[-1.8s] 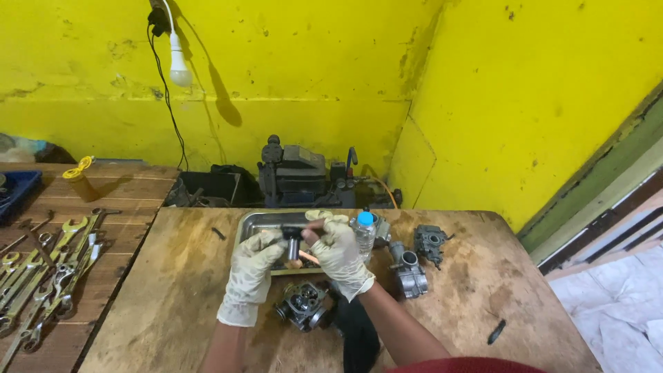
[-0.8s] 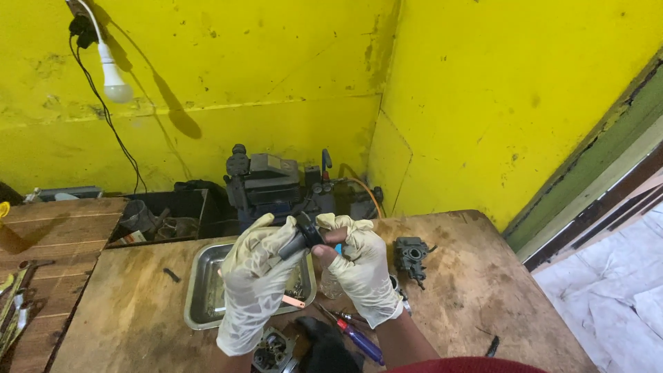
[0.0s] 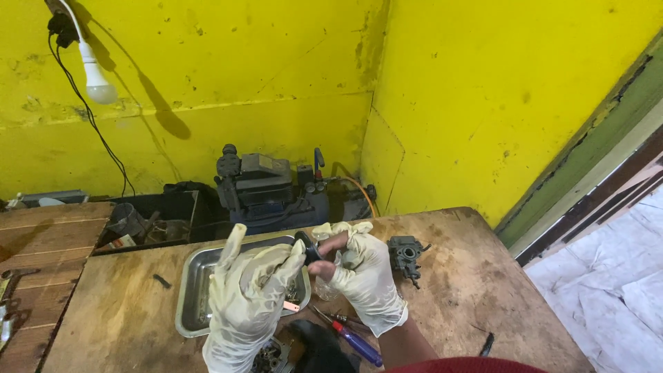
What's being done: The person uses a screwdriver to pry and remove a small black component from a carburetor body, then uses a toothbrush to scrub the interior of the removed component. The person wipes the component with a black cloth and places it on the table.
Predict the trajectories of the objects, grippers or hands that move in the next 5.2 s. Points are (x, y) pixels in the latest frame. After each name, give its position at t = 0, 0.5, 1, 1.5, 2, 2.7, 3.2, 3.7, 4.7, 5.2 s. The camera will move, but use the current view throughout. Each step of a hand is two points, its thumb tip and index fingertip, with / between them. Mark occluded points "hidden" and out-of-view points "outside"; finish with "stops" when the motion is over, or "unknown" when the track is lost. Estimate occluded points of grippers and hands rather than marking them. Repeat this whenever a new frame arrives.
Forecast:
black carburetor diaphragm with metal slide: (307, 249) (301, 243) (298, 239) (307, 241) (314, 247) (313, 247) (315, 247) (316, 249) (320, 252) (322, 252)
left hand: (285, 252)/(297, 243) (308, 253)/(288, 221) (286, 244)/(284, 227) (289, 249)/(296, 230) (292, 250)/(306, 233) (310, 256)/(299, 227) (298, 249)/(305, 235) (297, 253)/(309, 240) (293, 257)/(311, 244) (295, 260)/(314, 246)
right hand: (311, 263)/(320, 251) (312, 244)/(318, 240) (307, 249)/(313, 242) (309, 246)/(317, 248) (317, 238)/(318, 253) (324, 238)/(324, 251) (320, 238)/(324, 255) (318, 239)/(324, 254) (326, 235)/(332, 258) (328, 233)/(339, 258)

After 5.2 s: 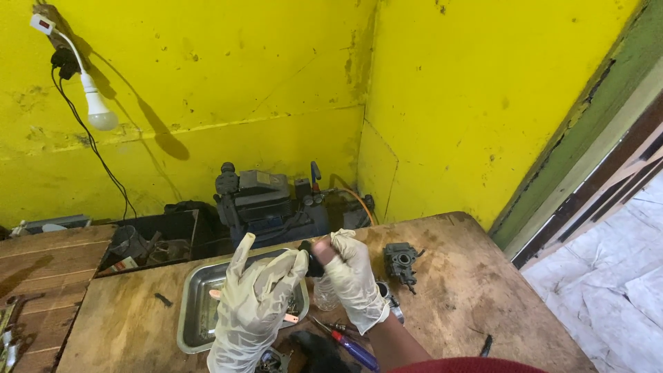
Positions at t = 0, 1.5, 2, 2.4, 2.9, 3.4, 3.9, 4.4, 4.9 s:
black carburetor diaphragm with metal slide: (312, 259) (310, 253) (378, 269) (357, 307) outside outside outside stops
left hand: (286, 267)/(302, 253) (291, 277)/(292, 241) (279, 281)/(273, 238) (286, 288)/(279, 241) (206, 282)/(194, 241) (169, 284)/(154, 246) (164, 294)/(149, 249) (180, 283)/(170, 244) (176, 286)/(170, 250)
right hand: (317, 241)/(329, 264) (304, 273)/(307, 264) (378, 280)/(381, 269) (365, 312)/(359, 298) outside outside outside outside/(315, 370) (289, 334)/(301, 325)

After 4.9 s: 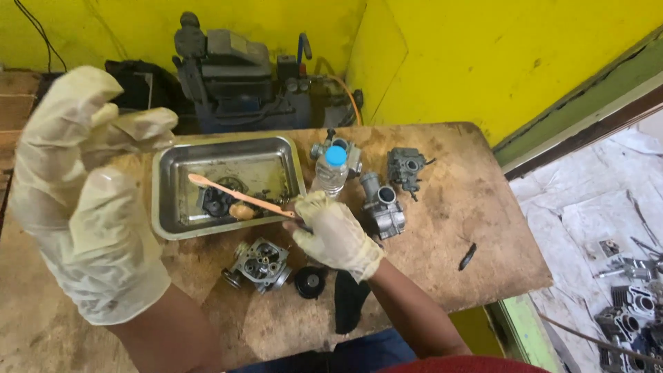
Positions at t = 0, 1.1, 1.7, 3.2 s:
black carburetor diaphragm with metal slide: (310, 282) (304, 284) (296, 286) (296, 286)
orange toothbrush: (241, 196) (241, 196) (241, 196) (256, 187)
left hand: (162, 175)/(142, 118) (172, 249)/(162, 218) (155, 256)/(145, 222) (112, 171)/(80, 98)
right hand: (288, 232)/(301, 224) (308, 294)/(313, 270) (288, 247)/(298, 234) (267, 185)/(255, 178)

